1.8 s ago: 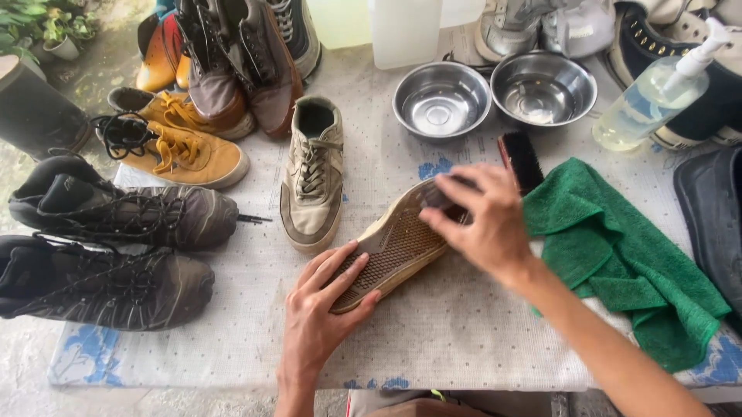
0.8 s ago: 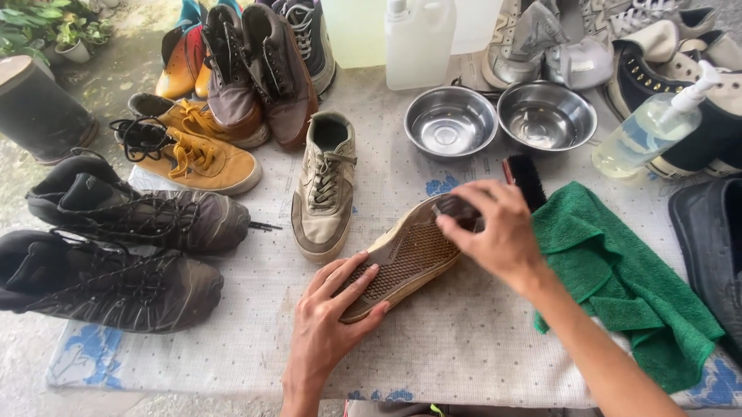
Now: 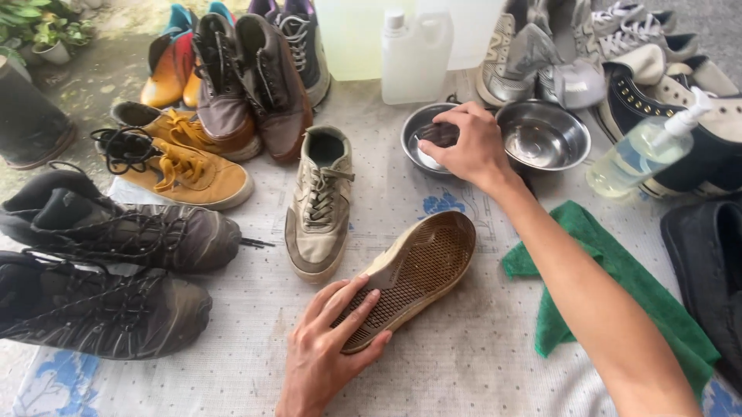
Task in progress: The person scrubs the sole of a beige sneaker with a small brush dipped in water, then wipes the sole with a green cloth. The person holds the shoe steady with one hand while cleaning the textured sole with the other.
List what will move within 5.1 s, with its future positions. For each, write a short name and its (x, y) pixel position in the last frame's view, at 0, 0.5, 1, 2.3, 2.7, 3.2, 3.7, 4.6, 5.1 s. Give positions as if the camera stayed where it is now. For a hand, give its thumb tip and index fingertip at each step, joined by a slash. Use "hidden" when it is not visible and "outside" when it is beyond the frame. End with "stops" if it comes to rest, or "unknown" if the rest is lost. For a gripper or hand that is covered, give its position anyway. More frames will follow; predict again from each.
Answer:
beige sneaker with brown textured sole: (406, 280) (404, 279) (404, 280) (431, 287) (422, 289) (430, 287) (431, 289) (434, 283) (434, 281)
green cloth: (603, 294) (603, 294) (603, 294) (515, 291) (522, 306) (540, 308) (547, 311) (602, 359) (546, 340)
left hand: (390, 328)/(378, 295) (388, 327)/(376, 294) (388, 329)/(376, 294) (383, 317)/(400, 276) (385, 319)/(398, 277) (393, 321)/(402, 275) (395, 322)/(403, 283) (392, 318)/(401, 272) (387, 315)/(399, 269)
right hand: (420, 145)/(433, 123) (418, 152)/(430, 132) (461, 136)/(478, 111) (529, 298)/(495, 287) (437, 308)/(454, 272) (492, 285)/(447, 265) (492, 291)/(455, 266) (553, 322)/(535, 274) (474, 319)/(443, 300)

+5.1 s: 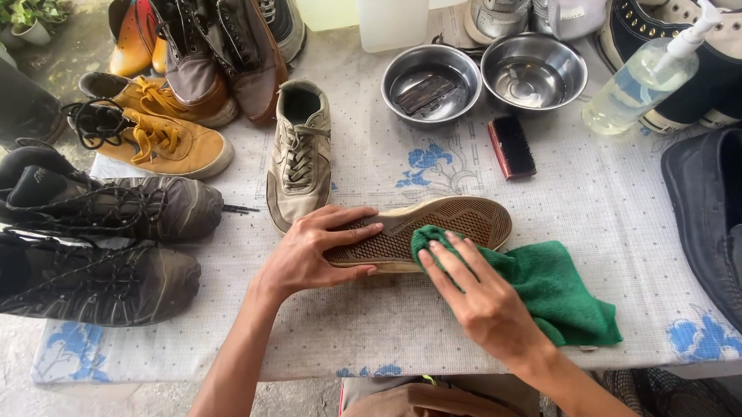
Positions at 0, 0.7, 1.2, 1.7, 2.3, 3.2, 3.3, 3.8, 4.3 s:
green cloth: (531, 286) (581, 267) (581, 289) (569, 279) (583, 265) (524, 349) (527, 349) (541, 286) (542, 327)
right hand: (456, 270)/(423, 253) (530, 220)/(498, 195) (512, 258)/(500, 213) (531, 228)/(505, 193) (510, 227)/(481, 197) (459, 327)/(444, 277) (461, 325)/(454, 277) (501, 218)/(469, 194) (475, 286)/(485, 243)

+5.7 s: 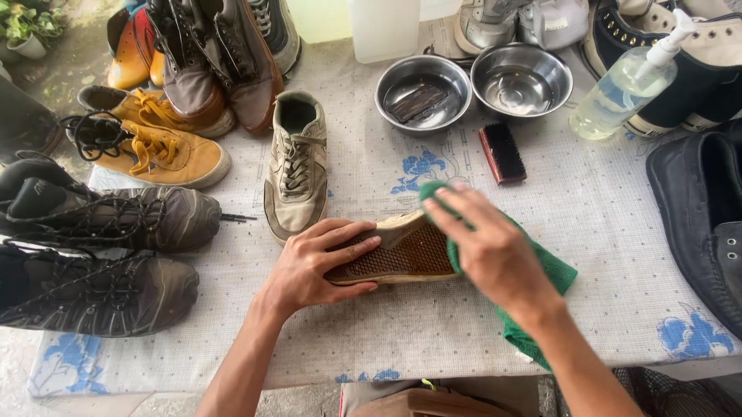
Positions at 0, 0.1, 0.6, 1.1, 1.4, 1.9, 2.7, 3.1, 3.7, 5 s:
green cloth: (519, 276) (512, 261) (543, 309) (539, 301) (548, 311) (529, 341) (536, 330) (511, 314) (520, 311) (537, 312)
right hand: (458, 221)/(423, 205) (458, 225)/(422, 209) (509, 258)/(496, 230) (490, 225)/(472, 193) (493, 264)/(502, 224) (470, 317)/(461, 273) (513, 272)/(483, 240) (456, 272)/(430, 244) (473, 242)/(444, 223) (497, 235)/(482, 214)

